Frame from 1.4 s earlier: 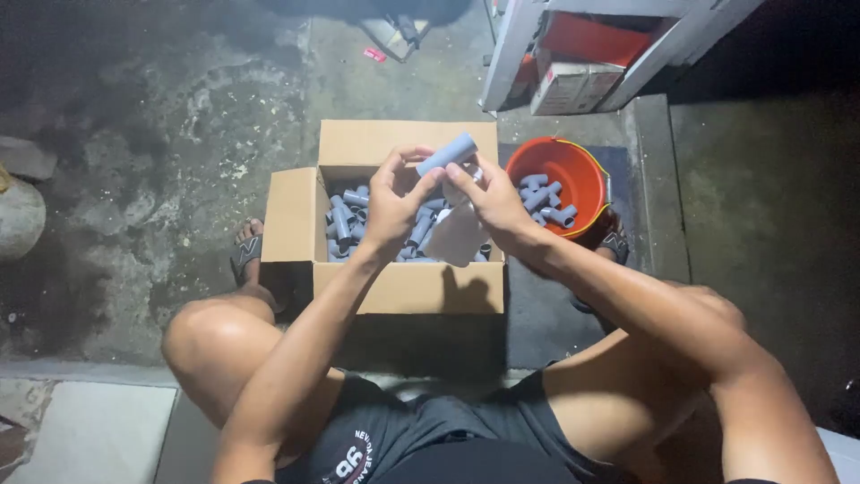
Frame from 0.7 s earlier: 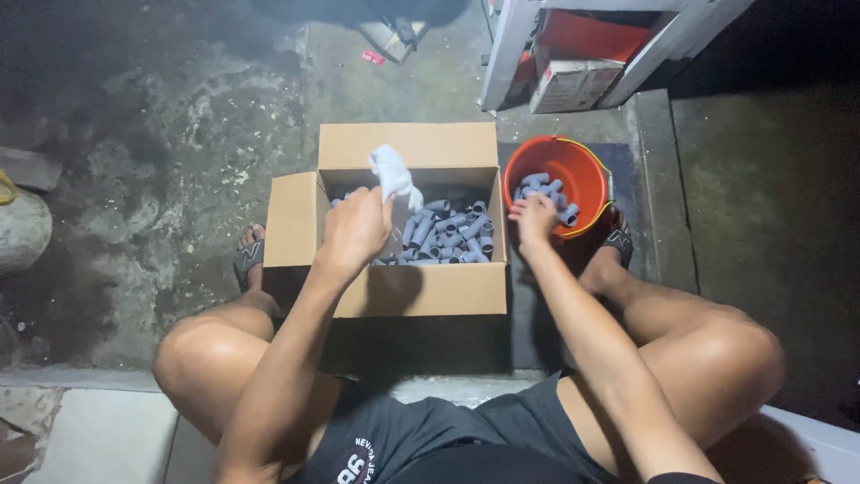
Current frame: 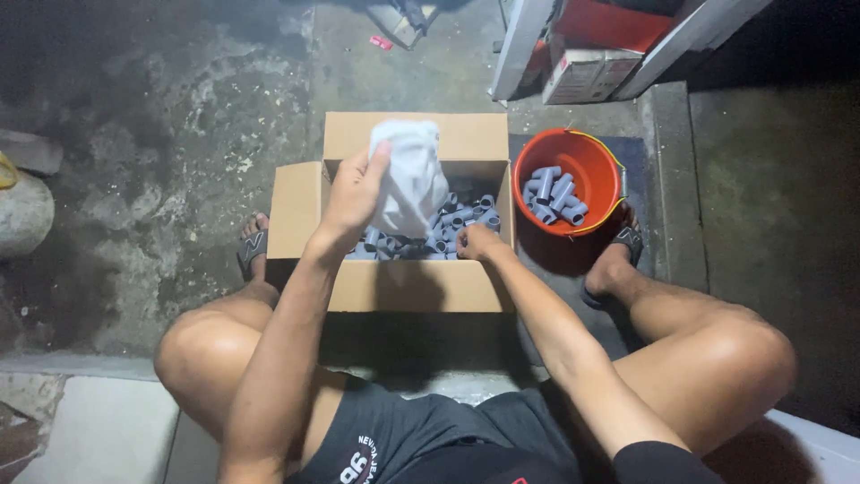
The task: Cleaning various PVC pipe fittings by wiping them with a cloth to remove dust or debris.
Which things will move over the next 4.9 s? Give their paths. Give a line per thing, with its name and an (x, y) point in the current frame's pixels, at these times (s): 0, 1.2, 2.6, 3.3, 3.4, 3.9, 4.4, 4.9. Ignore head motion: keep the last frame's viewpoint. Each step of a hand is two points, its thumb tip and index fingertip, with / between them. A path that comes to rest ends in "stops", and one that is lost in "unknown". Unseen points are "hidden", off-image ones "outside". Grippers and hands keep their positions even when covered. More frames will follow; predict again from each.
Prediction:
grey PVC tee fitting: hidden (469, 141) (439, 159) (463, 179) (459, 181) (410, 162) (434, 172) (445, 178)
white cloth: (408, 177) (443, 202) (509, 182) (499, 239) (494, 238) (503, 176) (470, 178) (478, 190)
left hand: (383, 145)/(404, 157) (420, 170)/(438, 153) (425, 190)/(426, 156) (439, 212)/(437, 142) (436, 193)/(458, 152) (430, 176)/(401, 156) (451, 195)/(429, 171) (451, 204)/(437, 174)
right hand: (459, 251)/(458, 248) (497, 139)/(484, 137) (530, 173)/(530, 168) (483, 191)/(468, 179) (473, 195)/(459, 180) (532, 142)/(527, 141) (484, 187)/(470, 147) (472, 189)/(451, 186)

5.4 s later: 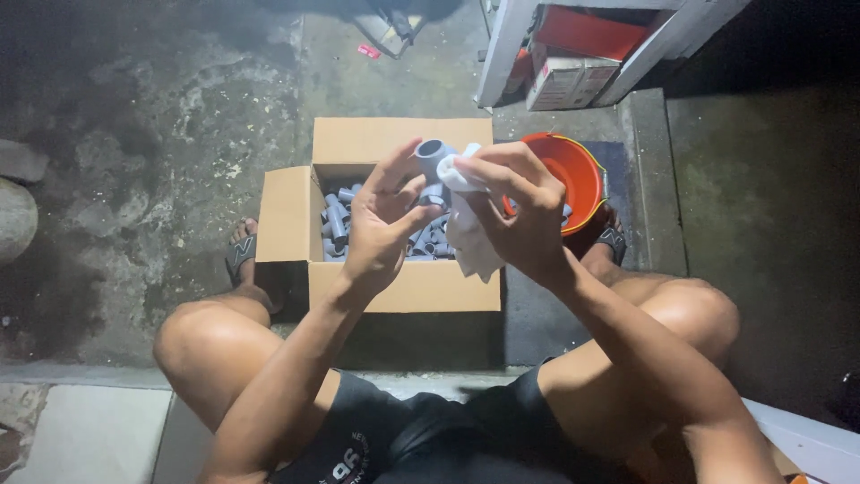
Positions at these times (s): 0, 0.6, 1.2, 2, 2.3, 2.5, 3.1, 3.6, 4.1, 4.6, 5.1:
grey PVC tee fitting: (435, 164) (436, 172) (446, 188) (444, 182) (436, 173) (426, 164) (449, 186) (457, 206) (438, 179) (427, 168) (435, 174)
white cloth: (469, 215) (477, 184) (475, 197) (473, 201) (470, 210) (459, 231) (480, 200) (492, 229) (472, 210) (458, 217) (431, 248)
left hand: (443, 208)/(416, 136) (444, 217)/(413, 138) (455, 231)/(435, 150) (449, 227)/(426, 146) (435, 214)/(422, 133) (424, 200)/(408, 121) (457, 234)/(443, 151) (454, 245)/(450, 152) (451, 221)/(419, 136) (428, 207)/(406, 137) (423, 197)/(421, 149)
right hand: (462, 178)/(454, 162) (470, 181)/(464, 174) (477, 169)/(458, 163) (469, 181)/(442, 187) (470, 180)/(450, 173) (450, 196)/(442, 182) (474, 164)/(468, 151) (484, 180)/(466, 172) (468, 171)/(466, 164) (463, 173)/(459, 164) (440, 218)/(426, 211)

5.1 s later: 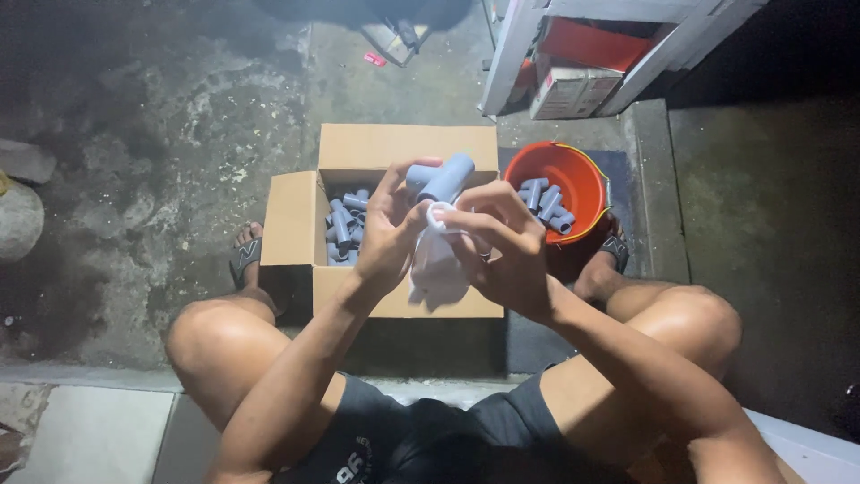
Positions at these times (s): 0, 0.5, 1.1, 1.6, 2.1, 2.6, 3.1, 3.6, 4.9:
grey PVC tee fitting: (442, 180) (445, 194) (453, 197) (439, 185) (443, 183) (444, 190) (420, 164) (450, 175) (445, 177)
white cloth: (438, 253) (481, 201) (487, 191) (433, 268) (472, 216) (479, 210) (452, 249) (484, 198) (464, 207)
left hand: (430, 203)/(429, 156) (455, 227)/(441, 148) (472, 245)/(450, 147) (447, 222)/(443, 145) (462, 220)/(433, 145) (450, 233)/(442, 150) (418, 182)/(407, 134) (450, 205)/(444, 153) (429, 197)/(438, 153)
right hand: (447, 224)/(434, 216) (472, 180)/(473, 168) (484, 171)/(482, 159) (456, 206)/(454, 192) (466, 193)/(463, 179) (477, 176)/(479, 162) (444, 199)/(427, 199) (480, 162)/(472, 154) (474, 187)/(456, 176)

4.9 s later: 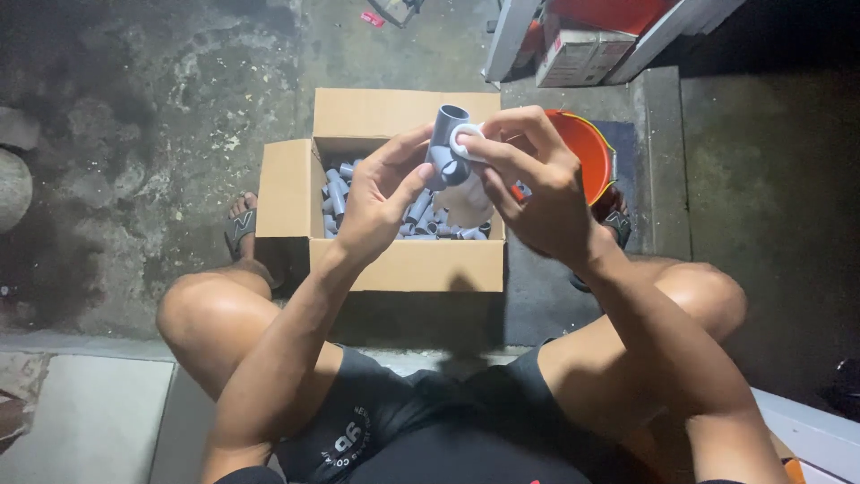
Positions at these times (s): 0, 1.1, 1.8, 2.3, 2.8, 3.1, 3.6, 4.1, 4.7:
grey PVC tee fitting: (447, 145) (448, 148) (431, 152) (425, 168) (420, 169) (429, 166) (426, 159) (427, 155) (431, 152)
white cloth: (468, 177) (470, 189) (457, 199) (500, 174) (476, 211) (481, 203) (466, 196) (475, 197) (464, 203)
left hand: (431, 167)/(441, 118) (441, 171)/(438, 117) (434, 171)/(416, 134) (426, 188)/(431, 146) (420, 182)/(418, 143) (428, 180)/(433, 147) (428, 176)/(429, 138) (433, 170)/(430, 132) (444, 170)/(423, 129)
right hand: (479, 157)/(460, 144) (479, 152)/(476, 138) (478, 153)/(476, 134) (517, 133)/(522, 115) (461, 174)/(452, 169) (460, 168)/(468, 159) (467, 166)/(461, 147) (469, 164)/(463, 150) (471, 148)/(469, 137)

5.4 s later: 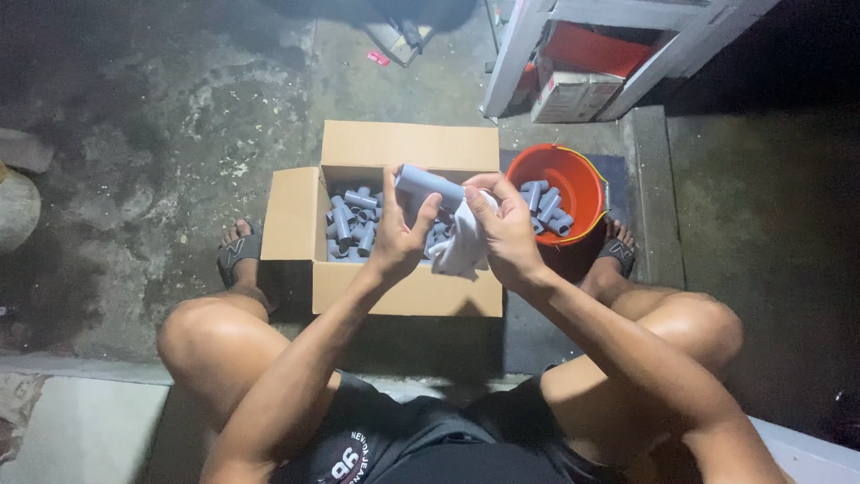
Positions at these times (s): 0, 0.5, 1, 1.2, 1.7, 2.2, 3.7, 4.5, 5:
grey PVC tee fitting: (427, 188) (417, 187) (419, 183) (413, 182) (414, 183) (414, 186) (384, 167) (408, 175) (423, 186)
white cloth: (465, 237) (457, 232) (462, 224) (457, 218) (459, 225) (455, 224) (445, 203) (460, 210) (476, 210)
left hand: (446, 198)/(431, 172) (437, 198)/(412, 172) (460, 210)/(418, 177) (450, 203)/(409, 172) (442, 195)/(408, 172) (441, 203)/(409, 171) (418, 173)/(375, 151) (437, 189)/(411, 166) (453, 202)/(426, 175)
right hand: (466, 188)/(464, 188) (450, 210)/(453, 189) (451, 199)/(454, 179) (458, 191)/(458, 181) (453, 187)/(454, 175) (452, 194)/(455, 182) (477, 167)/(474, 159) (478, 169)/(476, 164) (462, 189)/(467, 180)

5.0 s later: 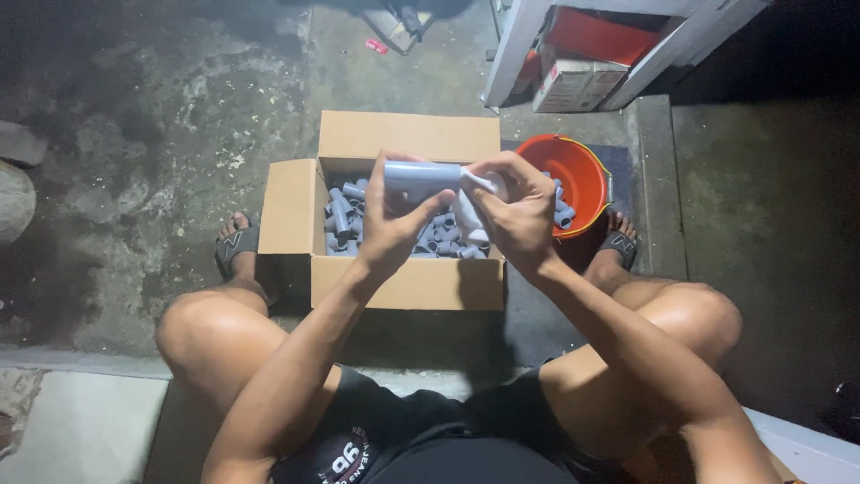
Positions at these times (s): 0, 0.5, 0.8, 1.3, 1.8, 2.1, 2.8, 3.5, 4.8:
white cloth: (477, 204) (435, 220) (457, 217) (445, 217) (470, 203) (462, 214) (464, 204) (469, 216) (450, 242)
left hand: (453, 196)/(425, 168) (444, 185)/(410, 158) (447, 188)/(412, 157) (446, 186)/(410, 164) (452, 195)/(415, 166) (451, 201)/(417, 170) (444, 192)/(411, 163) (442, 211)/(420, 174) (443, 198)/(443, 141)
right hand: (462, 182)/(468, 172) (450, 185)/(464, 157) (460, 180)/(460, 167) (454, 201)/(450, 172) (454, 178)/(457, 164) (460, 184)/(471, 150) (464, 194)/(455, 176) (461, 192)/(463, 163) (463, 196)/(459, 176)

